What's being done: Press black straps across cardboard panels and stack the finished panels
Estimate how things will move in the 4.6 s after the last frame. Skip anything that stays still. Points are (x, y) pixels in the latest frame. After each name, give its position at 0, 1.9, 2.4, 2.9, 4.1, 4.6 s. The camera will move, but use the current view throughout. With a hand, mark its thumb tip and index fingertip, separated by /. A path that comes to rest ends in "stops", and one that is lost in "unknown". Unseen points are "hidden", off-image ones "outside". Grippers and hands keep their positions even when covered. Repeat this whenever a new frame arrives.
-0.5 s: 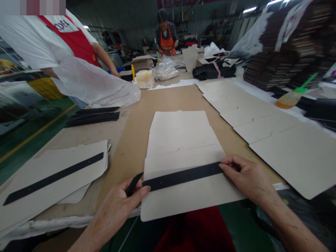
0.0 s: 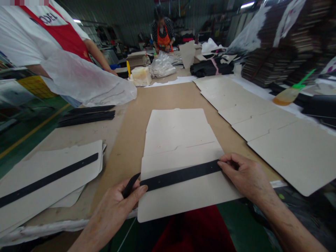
black strap: (181, 175) (184, 176) (186, 176) (186, 174) (181, 171) (172, 116)
light cardboard panel: (184, 180) (187, 180) (189, 179) (188, 179) (182, 171) (174, 86)
black strap: (131, 185) (142, 181) (145, 178) (152, 181) (155, 181) (141, 88)
left hand: (148, 185)/(142, 188) (147, 181)/(145, 189) (147, 182)/(146, 186) (147, 187)/(159, 176) (138, 198)/(153, 186) (125, 93)/(138, 91)

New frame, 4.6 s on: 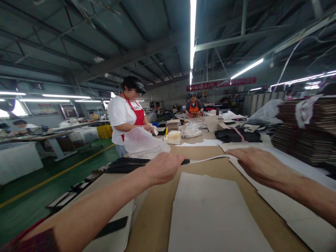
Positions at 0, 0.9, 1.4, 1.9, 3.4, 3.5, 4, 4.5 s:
black strap: (206, 189) (197, 150) (197, 148) (199, 151) stops
light cardboard panel: (209, 159) (197, 151) (197, 149) (200, 152) stops
light cardboard panel: (215, 228) (215, 228) (215, 228) (217, 232) outside stops
black strap: (185, 162) (164, 165) (168, 183) (179, 224) hidden outside outside outside
left hand: (174, 165)/(181, 163) (187, 157)/(185, 154) unknown
right hand: (240, 158)/(226, 154) (208, 158)/(209, 155) (213, 154)/(210, 151) (261, 235)/(253, 217) outside outside outside outside

